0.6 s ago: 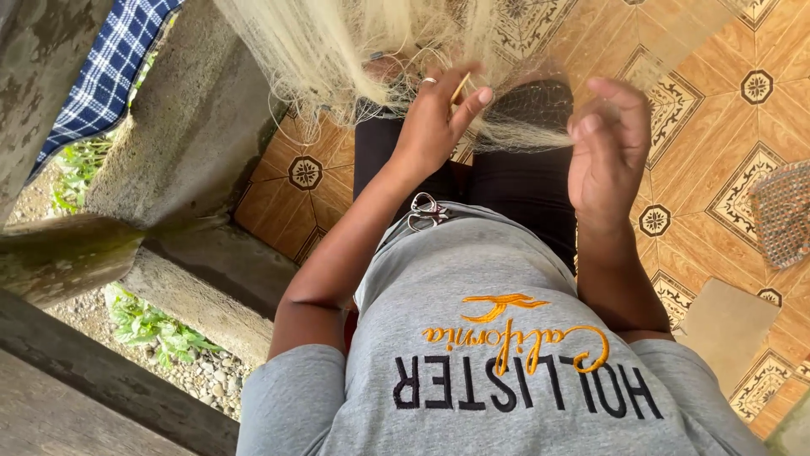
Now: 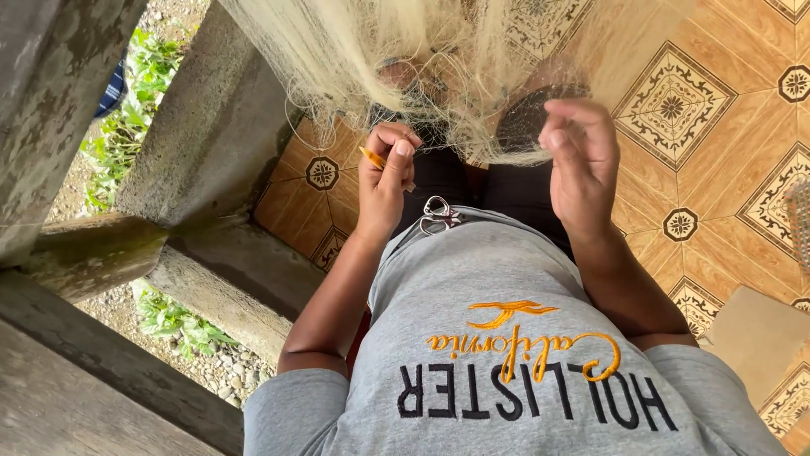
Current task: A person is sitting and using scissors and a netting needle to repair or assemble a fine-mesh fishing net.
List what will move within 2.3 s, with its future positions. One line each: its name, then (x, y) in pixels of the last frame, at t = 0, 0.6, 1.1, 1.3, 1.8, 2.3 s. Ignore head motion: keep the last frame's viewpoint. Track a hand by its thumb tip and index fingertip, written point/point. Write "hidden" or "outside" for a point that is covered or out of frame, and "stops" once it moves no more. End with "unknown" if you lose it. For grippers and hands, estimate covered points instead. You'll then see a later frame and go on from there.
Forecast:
yellow netting needle: (377, 161) (393, 171) (405, 170) (405, 163) (395, 166) (466, 150)
pale fine-mesh fishing net: (437, 73) (420, 66) (423, 64) (425, 62) (427, 62) (433, 63)
left hand: (400, 142)/(405, 152) (419, 154)/(424, 164) (431, 154)/(435, 164) (429, 147)/(436, 156) (421, 155)/(424, 153) (486, 137)/(500, 117)
right hand: (554, 130)/(551, 101) (528, 140)/(520, 112) (539, 137)/(535, 109) (536, 143)/(536, 118) (570, 127)/(568, 104) (559, 142)/(552, 139)

